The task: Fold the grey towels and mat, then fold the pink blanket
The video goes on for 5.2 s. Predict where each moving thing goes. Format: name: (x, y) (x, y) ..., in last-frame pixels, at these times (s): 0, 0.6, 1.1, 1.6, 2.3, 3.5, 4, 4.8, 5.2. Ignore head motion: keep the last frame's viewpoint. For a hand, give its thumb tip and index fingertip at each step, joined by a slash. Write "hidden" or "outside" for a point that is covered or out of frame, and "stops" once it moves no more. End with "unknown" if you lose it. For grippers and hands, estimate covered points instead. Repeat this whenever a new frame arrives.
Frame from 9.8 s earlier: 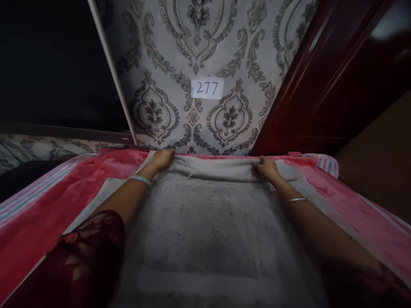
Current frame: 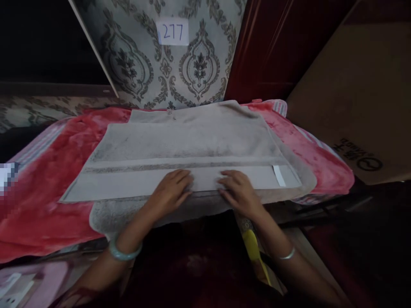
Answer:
grey striped towel: (186, 154) (185, 153) (188, 160) (188, 160) (188, 160) (174, 150) (174, 149) (192, 151) (190, 146)
left hand: (187, 190)/(192, 180) (190, 190)/(197, 187) (192, 197)/(197, 194) (169, 180)/(163, 164) (117, 179)/(107, 170) (170, 171)/(168, 159) (170, 171)/(169, 158) (222, 163)/(228, 157) (231, 125)/(229, 127)
right hand: (227, 187)/(222, 182) (213, 189)/(206, 189) (204, 188)/(195, 177) (187, 182)/(179, 170) (180, 187)/(174, 172) (285, 155)/(284, 155) (281, 156)/(280, 156) (245, 167)/(244, 163) (251, 162)/(248, 157)

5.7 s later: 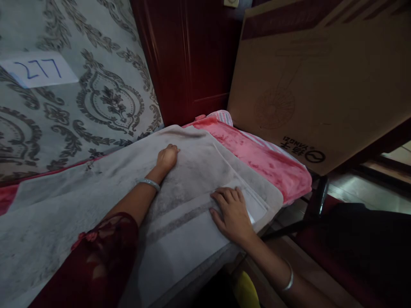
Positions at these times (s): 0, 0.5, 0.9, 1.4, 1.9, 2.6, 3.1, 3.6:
grey striped towel: (119, 218) (123, 216) (129, 207) (119, 226) (122, 229) (130, 229) (131, 229) (126, 230)
left hand: (179, 152)/(177, 154) (199, 148)/(195, 149) (201, 147)/(198, 148) (177, 158)/(173, 159) (165, 163)/(162, 164) (147, 170)/(146, 172) (112, 181)/(111, 186) (84, 193)/(84, 198)
right hand: (211, 208)/(210, 197) (211, 208)/(208, 191) (215, 209)/(216, 184) (216, 207)/(216, 186) (219, 206)/(218, 186) (163, 253)/(150, 226) (166, 250)/(151, 227) (129, 280)/(115, 252)

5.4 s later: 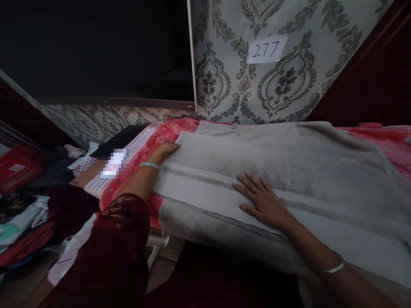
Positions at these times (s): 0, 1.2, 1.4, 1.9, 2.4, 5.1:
grey striped towel: (257, 178) (243, 168) (243, 168) (243, 168) (243, 168) (266, 182)
right hand: (239, 205)/(232, 184) (318, 185)/(320, 171) (327, 186)/(328, 171) (373, 191)/(374, 180) (354, 160)/(360, 154) (380, 160)/(377, 163)

